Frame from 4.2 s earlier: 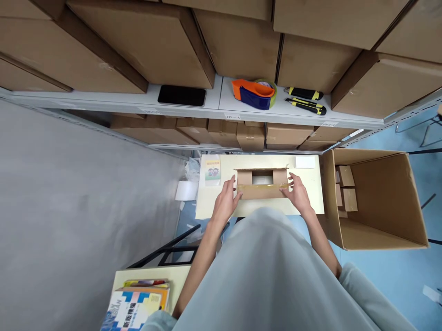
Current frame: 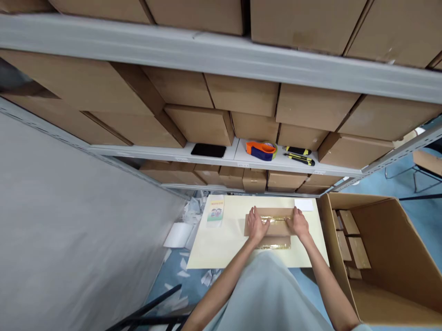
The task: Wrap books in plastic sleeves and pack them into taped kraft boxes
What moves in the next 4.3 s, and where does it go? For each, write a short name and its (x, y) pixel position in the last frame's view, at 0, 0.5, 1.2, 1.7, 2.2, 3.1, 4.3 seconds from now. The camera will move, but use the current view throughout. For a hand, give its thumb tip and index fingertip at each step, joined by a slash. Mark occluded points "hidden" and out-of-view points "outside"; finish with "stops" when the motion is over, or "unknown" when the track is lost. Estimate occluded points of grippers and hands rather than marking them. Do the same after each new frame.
orange and blue tape dispenser: (261, 150) (261, 151) (263, 153) (276, 210) (276, 225) (275, 239) (286, 232)
left hand: (267, 218)/(256, 205) (258, 164)/(259, 152) (256, 176)/(259, 170) (272, 224)/(272, 220) (262, 220)/(261, 213) (265, 228)/(264, 228) (243, 224)/(244, 227)
right hand: (288, 217)/(294, 206) (264, 159)/(264, 151) (260, 161)/(265, 159) (271, 215)/(272, 219) (271, 231)/(272, 230) (273, 251)/(275, 240) (278, 240)/(289, 241)

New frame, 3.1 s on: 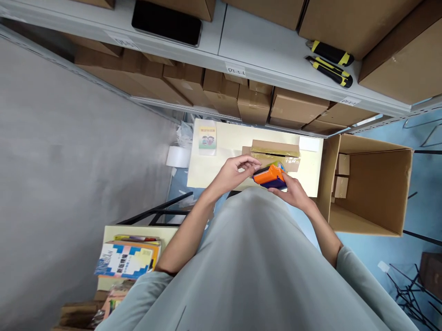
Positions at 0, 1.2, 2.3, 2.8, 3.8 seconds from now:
orange and blue tape dispenser: (270, 176) (284, 172) (279, 154) (278, 157) (279, 158)
left hand: (261, 167)/(260, 166) (235, 157)/(236, 160) (243, 152)/(243, 159) (250, 154)/(248, 155) (269, 169)/(262, 144)
right hand: (267, 189)/(270, 178) (276, 182)/(287, 182) (270, 156)/(284, 160) (269, 160)/(283, 162) (273, 165)/(284, 164)

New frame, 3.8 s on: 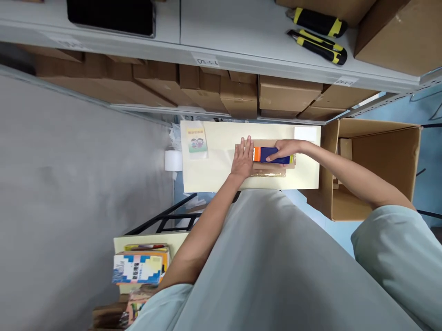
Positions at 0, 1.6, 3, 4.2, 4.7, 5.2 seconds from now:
orange and blue tape dispenser: (273, 154) (323, 153) (270, 64) (241, 18) stops
left hand: (264, 167)/(254, 141) (265, 169)/(250, 140) (269, 123)/(270, 73) (253, 160)/(235, 146) (257, 152)/(250, 152) (258, 152)/(249, 153)
right hand: (265, 166)/(278, 162) (319, 154)/(328, 154) (276, 87)/(274, 82) (307, 158)/(305, 147) (282, 149)/(293, 140) (286, 149)/(289, 143)

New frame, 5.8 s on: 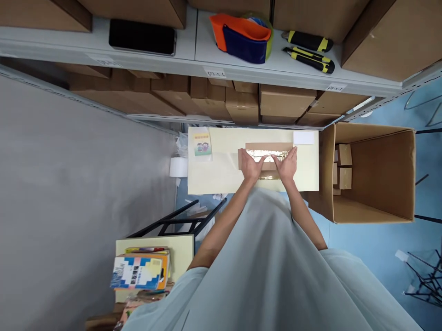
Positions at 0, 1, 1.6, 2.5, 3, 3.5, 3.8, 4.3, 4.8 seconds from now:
small kraft cardboard box: (269, 159) (253, 155) (250, 157) (254, 153) (254, 155) stops
left hand: (265, 153)/(244, 146) (225, 165)/(229, 157) (224, 149)/(228, 153) (211, 158)/(203, 150) (224, 157)/(228, 157) (225, 156)/(226, 163) (233, 176)/(230, 166) (237, 172)/(232, 156) (209, 164)/(208, 157)
right hand: (273, 152)/(294, 147) (274, 166)/(276, 161) (271, 154)/(274, 153) (290, 162)/(296, 155) (282, 159)/(278, 161) (278, 141)/(281, 137) (275, 137)/(279, 135) (276, 135)/(273, 145) (230, 135)/(223, 122)

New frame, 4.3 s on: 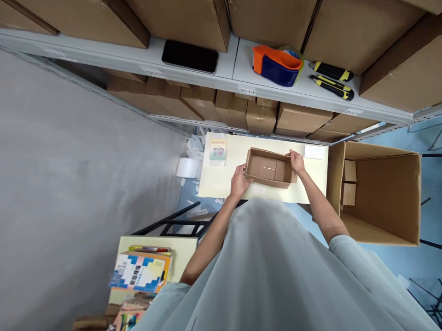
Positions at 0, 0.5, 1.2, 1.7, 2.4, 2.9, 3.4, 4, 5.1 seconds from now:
small book in plastic sleeve: (218, 150) (218, 150) (215, 149) (210, 152) (258, 162) (279, 165) (273, 160) (264, 170) (270, 169)
left hand: (251, 180)/(248, 164) (227, 171)/(227, 163) (214, 160)/(212, 153) (210, 156)/(209, 151) (251, 162)/(249, 162) (276, 169)/(270, 165) (264, 161)/(256, 153) (241, 166)/(237, 157) (250, 175)/(244, 162)
right hand: (291, 148)/(285, 157) (258, 147)/(252, 135) (218, 156)/(221, 154) (212, 155)/(211, 156) (258, 168)/(257, 166) (274, 172)/(280, 164) (276, 168)/(276, 160) (271, 174)/(266, 168) (292, 181)/(294, 171)

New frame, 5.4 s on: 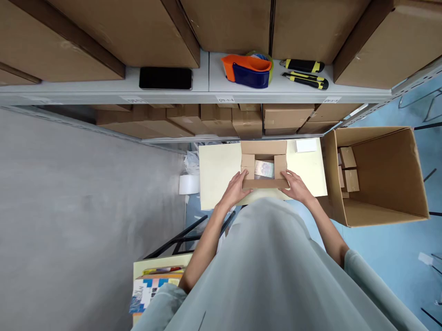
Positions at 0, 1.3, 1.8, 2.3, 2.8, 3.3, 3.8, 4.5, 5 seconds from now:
small kraft cardboard box: (264, 166) (264, 168) (263, 165) (264, 166) (264, 166) (264, 165) (258, 165) (258, 166) (254, 167)
left hand: (253, 191)/(249, 171) (247, 171)/(247, 165) (246, 166)/(244, 163) (247, 166)/(245, 163) (246, 166)/(245, 163) (246, 166)/(241, 163) (239, 166)/(236, 163) (239, 167)/(236, 165) (224, 151)/(224, 145)
right hand: (280, 189)/(279, 173) (285, 164)/(284, 164) (282, 162)/(285, 160) (282, 161)/(287, 160) (283, 162)/(287, 160) (283, 161)/(286, 162) (278, 161)/(280, 163) (279, 163)/(281, 164) (279, 149)/(280, 145)

